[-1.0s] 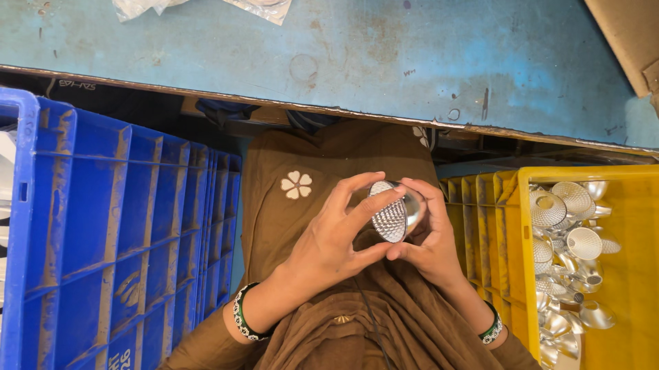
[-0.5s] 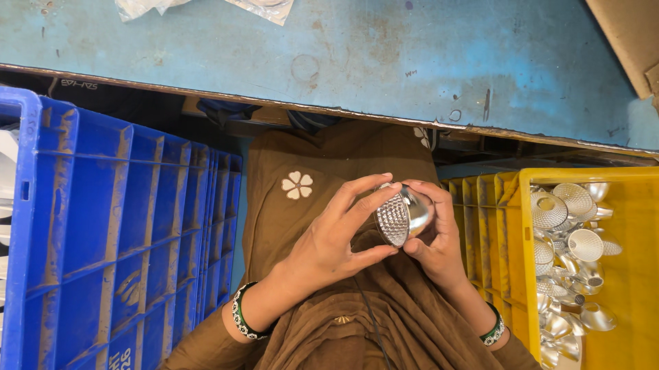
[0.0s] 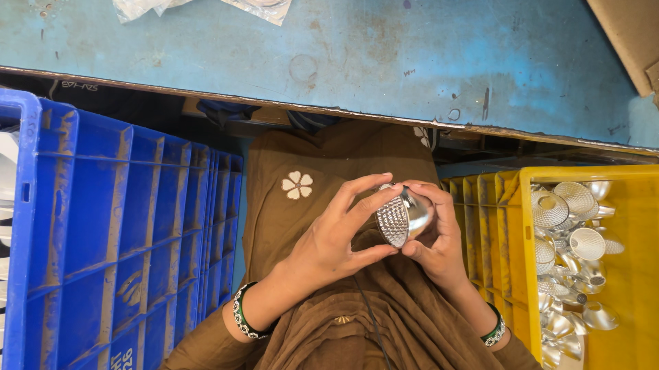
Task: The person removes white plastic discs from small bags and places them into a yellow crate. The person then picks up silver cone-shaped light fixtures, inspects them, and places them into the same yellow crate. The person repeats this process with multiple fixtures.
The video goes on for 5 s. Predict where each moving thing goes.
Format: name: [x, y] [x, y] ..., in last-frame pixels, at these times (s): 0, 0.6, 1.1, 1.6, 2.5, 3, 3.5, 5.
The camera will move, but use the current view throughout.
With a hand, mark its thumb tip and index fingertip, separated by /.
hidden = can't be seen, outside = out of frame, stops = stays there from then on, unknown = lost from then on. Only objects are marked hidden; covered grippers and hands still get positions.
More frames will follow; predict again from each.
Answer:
silver cone-shaped reflector: [405, 216] [398, 215] [420, 215] [411, 213] [402, 213] [397, 213] [388, 204] hidden
left hand: [392, 254]/[397, 189] [393, 241]/[411, 199] [405, 236]/[397, 182] [397, 234]/[409, 192] [401, 238]/[412, 200] [395, 239]/[409, 203] [375, 201]/[380, 173] [287, 49]/[275, 16]
right hand: [407, 251]/[415, 187] [392, 239]/[409, 184] [441, 225]/[430, 176] [411, 228]/[418, 212] [405, 235]/[415, 214] [402, 233]/[412, 221] [404, 216]/[405, 179] [598, 236]/[613, 235]

